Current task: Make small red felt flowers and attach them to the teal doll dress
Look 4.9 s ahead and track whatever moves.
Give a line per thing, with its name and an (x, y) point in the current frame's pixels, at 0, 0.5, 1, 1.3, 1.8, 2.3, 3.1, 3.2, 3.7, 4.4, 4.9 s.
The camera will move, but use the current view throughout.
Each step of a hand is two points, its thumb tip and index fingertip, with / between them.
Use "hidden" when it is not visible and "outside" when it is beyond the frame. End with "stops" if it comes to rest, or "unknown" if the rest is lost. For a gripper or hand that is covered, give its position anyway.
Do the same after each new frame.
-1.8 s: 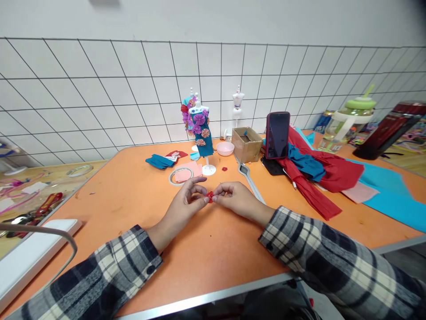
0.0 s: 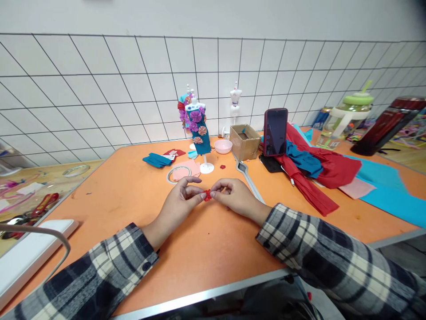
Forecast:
left hand: (207, 193)/(200, 183) (207, 193)/(201, 183) (210, 196)/(203, 182) (210, 197)/(203, 182) (209, 193)/(200, 181) (207, 192)/(199, 180) (207, 193)/(199, 180) (208, 194)/(200, 181) (207, 194)/(204, 180) (212, 198)/(210, 200) (210, 195)/(210, 184)
right hand: (211, 194)/(211, 196) (210, 195)/(211, 198) (210, 195)/(209, 194) (212, 194)/(212, 196) (215, 191)/(213, 183) (212, 196)/(208, 194) (212, 198)/(209, 199) (215, 191)/(210, 192) (212, 194)/(212, 196) (211, 195)/(210, 194) (213, 185)/(215, 187)

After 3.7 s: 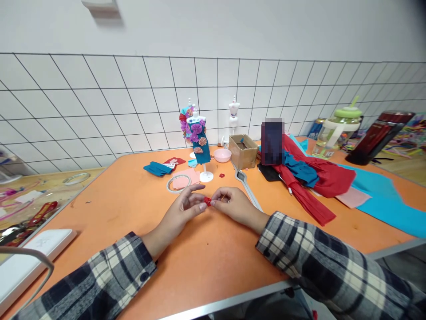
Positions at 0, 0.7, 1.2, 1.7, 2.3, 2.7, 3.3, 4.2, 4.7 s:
small red felt flower piece: (208, 202) (208, 203) (210, 196) (208, 198) (206, 200) (207, 199) (208, 201) (192, 189) (194, 190)
left hand: (207, 204)/(205, 189) (212, 207)/(210, 209) (210, 205)/(210, 193) (210, 203)/(209, 205) (209, 206)/(208, 206) (209, 203)/(208, 202) (211, 205)/(210, 201) (197, 193)/(196, 195) (196, 192)/(195, 193)
right hand: (212, 203)/(212, 205) (211, 204)/(210, 203) (213, 195)/(215, 196) (209, 202)/(211, 202) stops

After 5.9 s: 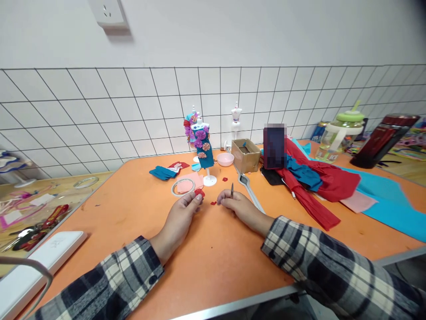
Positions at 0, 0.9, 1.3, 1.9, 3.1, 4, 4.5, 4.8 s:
small metal scissors: (232, 192) (208, 216) stops
left hand: (204, 196)/(204, 197) (206, 196)/(207, 200) (205, 196)/(207, 199) (207, 199)/(208, 200) (209, 200)/(209, 201) (209, 201)/(209, 204) stops
right hand: (221, 206)/(217, 206) (202, 232)/(211, 222) (203, 229)/(212, 223) (204, 227)/(213, 225) (204, 228)/(214, 227) stops

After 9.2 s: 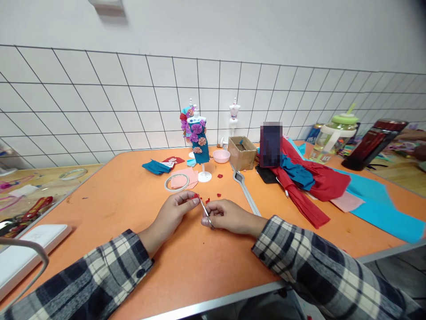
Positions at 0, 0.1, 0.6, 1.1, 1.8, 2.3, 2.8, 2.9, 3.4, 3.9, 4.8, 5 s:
small red felt flower piece: (196, 196) (196, 196) (195, 193) (196, 194) (197, 196) (197, 197) (197, 197) (197, 198) (199, 196) (206, 203) stops
small metal scissors: (206, 212) (206, 211) (205, 209) (205, 210) (206, 212) (207, 212) (206, 213) (207, 214) (215, 192) (217, 194) (220, 190) (216, 195)
left hand: (200, 200)/(200, 201) (200, 200)/(199, 201) (198, 196)/(198, 198) (199, 197)/(199, 200) (200, 200)/(199, 200) (199, 200)/(199, 201) (199, 201)/(199, 202) (200, 201)/(199, 202) (202, 199)/(203, 200) (207, 207)/(209, 207) (204, 202)/(206, 204) (205, 203)/(204, 205)
right hand: (198, 227)/(208, 224) (198, 227)/(208, 225) (200, 223)/(208, 223) (200, 224)/(209, 224) (201, 226)/(207, 226) (202, 225)/(209, 226) (202, 227)/(206, 227) (202, 228)/(207, 227) (208, 205)/(210, 199) (210, 205)/(211, 202) (206, 205)/(212, 199) (205, 207)/(211, 202)

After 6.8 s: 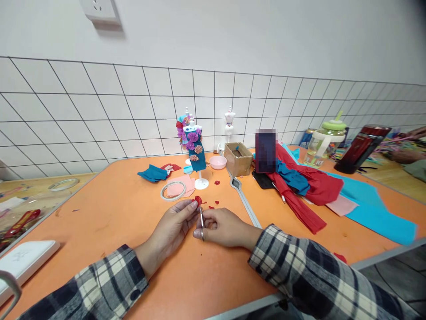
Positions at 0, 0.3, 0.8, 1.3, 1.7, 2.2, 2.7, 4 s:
left hand: (199, 204)/(198, 203) (198, 204)/(200, 204) (194, 201)/(200, 198) (199, 208)/(198, 206) (198, 206)/(199, 200) (200, 210)/(199, 209) (199, 211)/(199, 210) (201, 213)/(199, 214)
right hand: (193, 235)/(202, 232) (195, 234)/(201, 232) (197, 231)/(203, 231) (197, 237)/(203, 234) (196, 236)/(203, 234) (197, 241)/(204, 237) (198, 239)/(206, 237) (201, 241)/(204, 239)

